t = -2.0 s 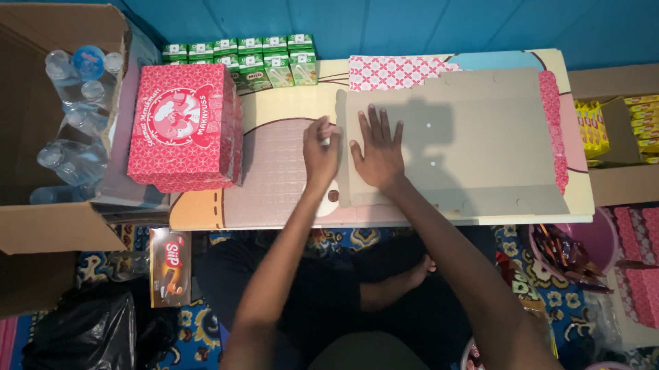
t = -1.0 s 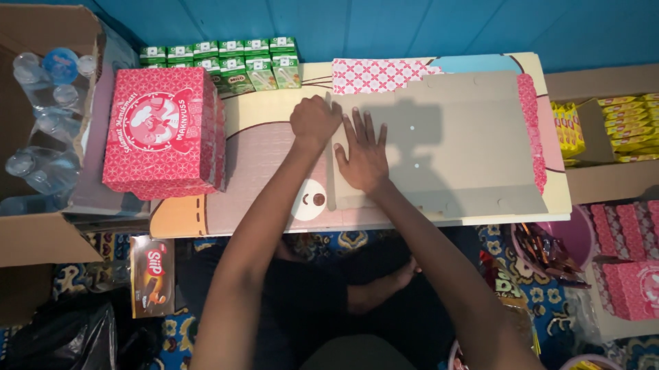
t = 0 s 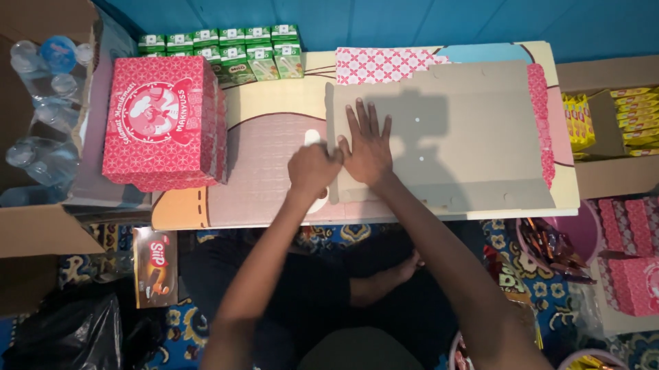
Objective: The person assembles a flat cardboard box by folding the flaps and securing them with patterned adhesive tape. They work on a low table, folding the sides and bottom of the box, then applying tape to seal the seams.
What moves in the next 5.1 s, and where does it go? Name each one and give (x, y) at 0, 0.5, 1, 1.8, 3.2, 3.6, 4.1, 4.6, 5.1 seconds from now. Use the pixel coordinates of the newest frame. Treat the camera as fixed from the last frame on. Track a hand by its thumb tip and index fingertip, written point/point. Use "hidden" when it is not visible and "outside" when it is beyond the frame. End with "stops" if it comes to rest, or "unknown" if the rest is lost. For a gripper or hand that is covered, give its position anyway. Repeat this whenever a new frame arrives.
left hand: (340, 148)/(327, 158) (339, 168)/(333, 165) (343, 184)/(337, 183) (341, 163)/(332, 161) (338, 114)/(325, 120) (336, 102)/(328, 108) (336, 95)/(327, 101) (342, 95)/(333, 97) (342, 127)/(336, 129)

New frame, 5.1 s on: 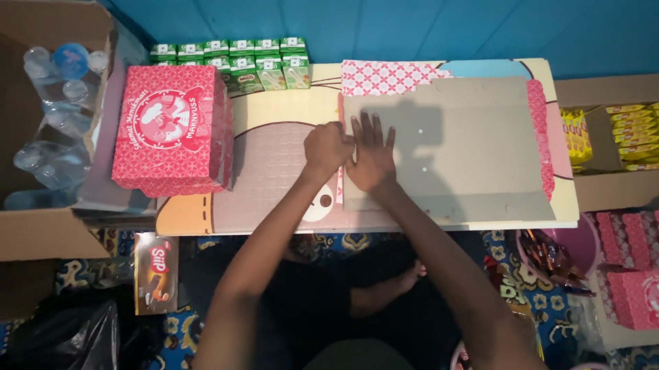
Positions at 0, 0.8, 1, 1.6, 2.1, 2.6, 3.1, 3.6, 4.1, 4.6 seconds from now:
left hand: (347, 138)/(341, 140) (348, 151)/(341, 167) (344, 168)/(335, 167) (346, 201)/(337, 204) (350, 205)/(345, 199) (350, 198)/(342, 188) (356, 194)/(350, 185) (351, 175)/(344, 179) (353, 162)/(345, 171) (353, 154)/(345, 161)
right hand: (346, 155)/(355, 118) (346, 150)/(356, 118) (349, 148)/(358, 118) (357, 146)/(369, 116) (353, 162)/(364, 129) stops

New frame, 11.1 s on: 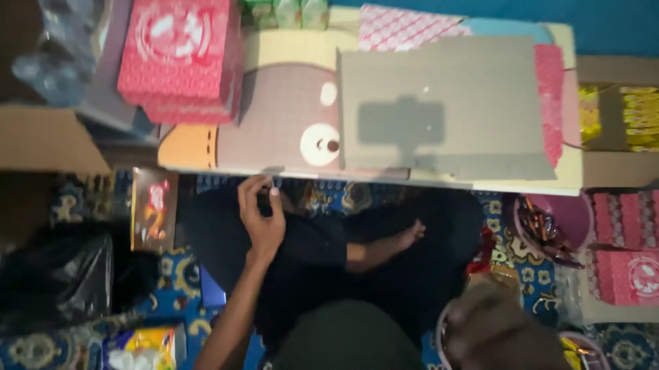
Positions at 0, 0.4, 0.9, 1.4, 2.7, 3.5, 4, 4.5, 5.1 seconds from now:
left hand: (274, 190)/(267, 180) (298, 238)/(298, 232) (328, 247)/(325, 245) (327, 247)/(324, 243) (404, 244)/(425, 225) (373, 292)/(377, 279) (325, 176)/(311, 148) (323, 71)/(313, 53) (332, 59)/(332, 44)

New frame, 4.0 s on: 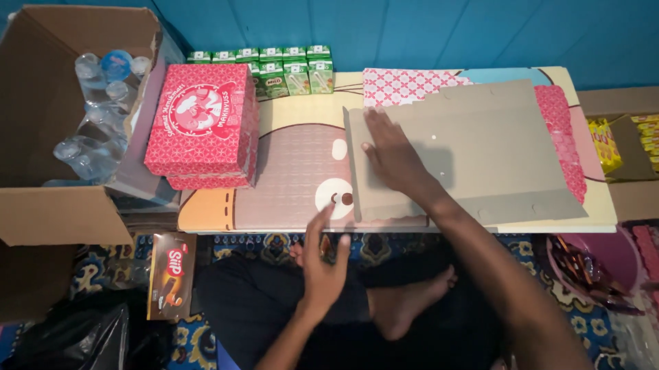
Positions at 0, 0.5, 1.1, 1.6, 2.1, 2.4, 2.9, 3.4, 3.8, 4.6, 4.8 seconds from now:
left hand: (346, 237)/(332, 210) (337, 137)/(325, 121) (344, 127)/(342, 112) (345, 132)/(340, 117) (338, 171)/(345, 146) (337, 172)/(344, 148) (335, 197)/(344, 171) (377, 203)/(351, 170) (365, 206)/(350, 175) (363, 209)/(364, 179) (366, 210)/(364, 179)
right hand: (367, 143)/(371, 110) (363, 146)/(359, 116) stops

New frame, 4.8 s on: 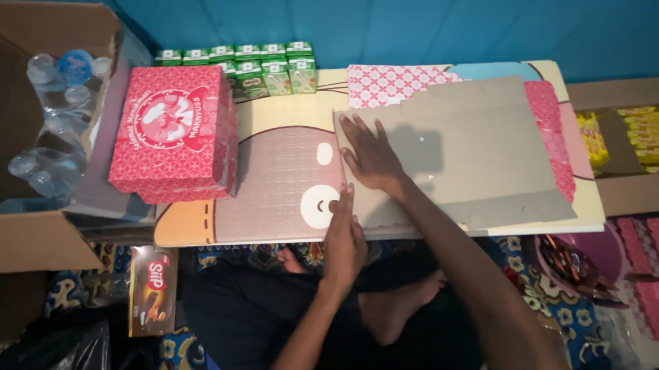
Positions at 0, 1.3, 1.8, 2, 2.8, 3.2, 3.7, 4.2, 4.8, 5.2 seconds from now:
flat cardboard box blank: (441, 155) (467, 191) (476, 218) (481, 234) (470, 274) (445, 254) (343, 182) (371, 165) (381, 169) (393, 174)
left hand: (353, 221)/(349, 189) (402, 262)/(365, 216) (356, 261)/(382, 258) (353, 242)/(393, 246) (404, 217)/(420, 216) (367, 247)/(377, 205) (302, 253)/(284, 217) (355, 262)/(326, 233) (349, 285)/(345, 263) (421, 292)/(424, 270)
right hand: (345, 152)/(344, 119) (467, 283)/(467, 255) (477, 318)/(496, 285) (498, 344)/(518, 303) outside/(546, 342) (502, 346)/(521, 292) (466, 216)/(469, 172) (468, 122)/(448, 91) (460, 115)/(460, 89) (565, 209)/(554, 204)

